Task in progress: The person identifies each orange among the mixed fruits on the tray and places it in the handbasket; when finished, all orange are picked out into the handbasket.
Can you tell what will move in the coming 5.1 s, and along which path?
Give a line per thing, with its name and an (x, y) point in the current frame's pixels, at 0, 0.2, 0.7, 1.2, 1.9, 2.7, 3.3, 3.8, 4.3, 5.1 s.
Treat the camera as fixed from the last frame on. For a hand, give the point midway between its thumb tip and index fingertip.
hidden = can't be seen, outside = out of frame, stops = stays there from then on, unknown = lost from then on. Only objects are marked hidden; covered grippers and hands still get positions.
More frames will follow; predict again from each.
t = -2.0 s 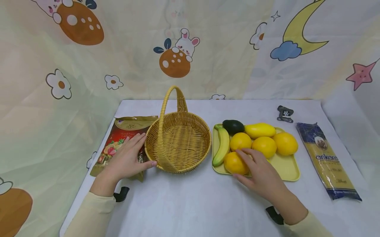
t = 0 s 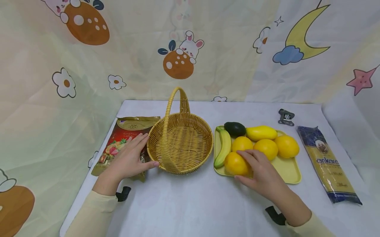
orange: (236, 164) (236, 161) (234, 152) (227, 144) (214, 135) (194, 126) (182, 126) (174, 128) (168, 132) (165, 136)
right hand: (238, 166) (238, 162) (236, 154) (229, 145) (216, 135) (194, 128) (182, 127) (174, 130) (169, 132) (165, 137)

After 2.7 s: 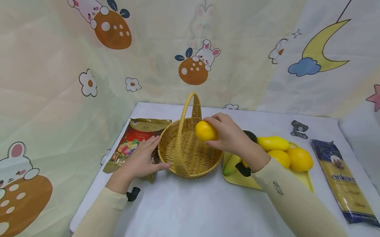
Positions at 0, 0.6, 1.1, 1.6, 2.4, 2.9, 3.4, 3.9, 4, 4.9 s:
orange: (206, 131) (194, 130) (186, 132) (180, 135) (177, 139) (176, 141) (176, 140) (179, 138) stops
right hand: (206, 132) (194, 131) (186, 134) (180, 135) (176, 140) (175, 142) (177, 139) (185, 132) (188, 130) (228, 123)

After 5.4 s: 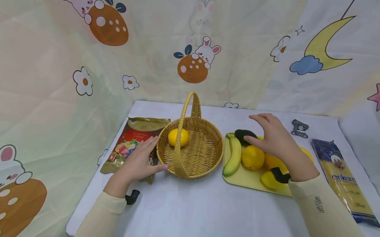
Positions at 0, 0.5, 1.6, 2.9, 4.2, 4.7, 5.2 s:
orange: (306, 156) (306, 156) (306, 156) (306, 156) (299, 160) (301, 160) (303, 157)
right hand: (250, 128) (263, 133) (292, 148) (303, 156) (303, 159) (306, 158) (309, 156)

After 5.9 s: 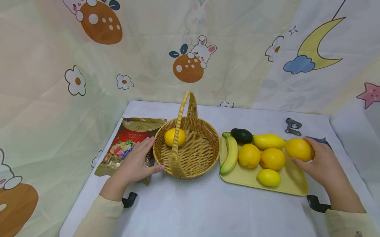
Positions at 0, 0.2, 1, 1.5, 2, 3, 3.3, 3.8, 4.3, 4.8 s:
orange: (299, 149) (297, 148) (286, 142) (278, 139) (264, 133) (237, 128) (229, 126) (214, 124) (201, 123) (195, 125)
right hand: (301, 149) (299, 148) (289, 142) (280, 138) (265, 133) (238, 127) (231, 126) (215, 125) (202, 124) (194, 125)

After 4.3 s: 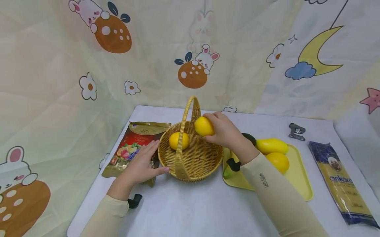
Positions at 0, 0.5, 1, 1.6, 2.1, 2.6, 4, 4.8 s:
orange: (204, 126) (198, 128) (196, 130) (194, 132) (194, 135) (193, 135) (198, 138) (198, 138)
right hand: (205, 127) (198, 128) (196, 130) (195, 132) (195, 133) (195, 135) (203, 127) (244, 128)

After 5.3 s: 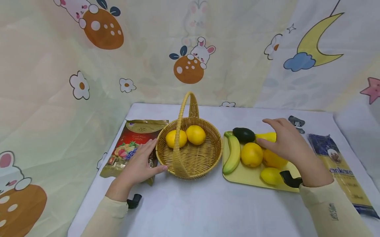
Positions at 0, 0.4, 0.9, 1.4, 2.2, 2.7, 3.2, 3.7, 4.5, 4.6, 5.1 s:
orange: (274, 159) (274, 159) (274, 159) (274, 159) (274, 156) (274, 156) (274, 156) (275, 155) (275, 152) (275, 152) (272, 147)
right hand: (261, 131) (272, 138) (275, 149) (275, 154) (275, 155) (275, 155) (276, 155) (276, 154) (277, 150) (277, 150) (274, 145)

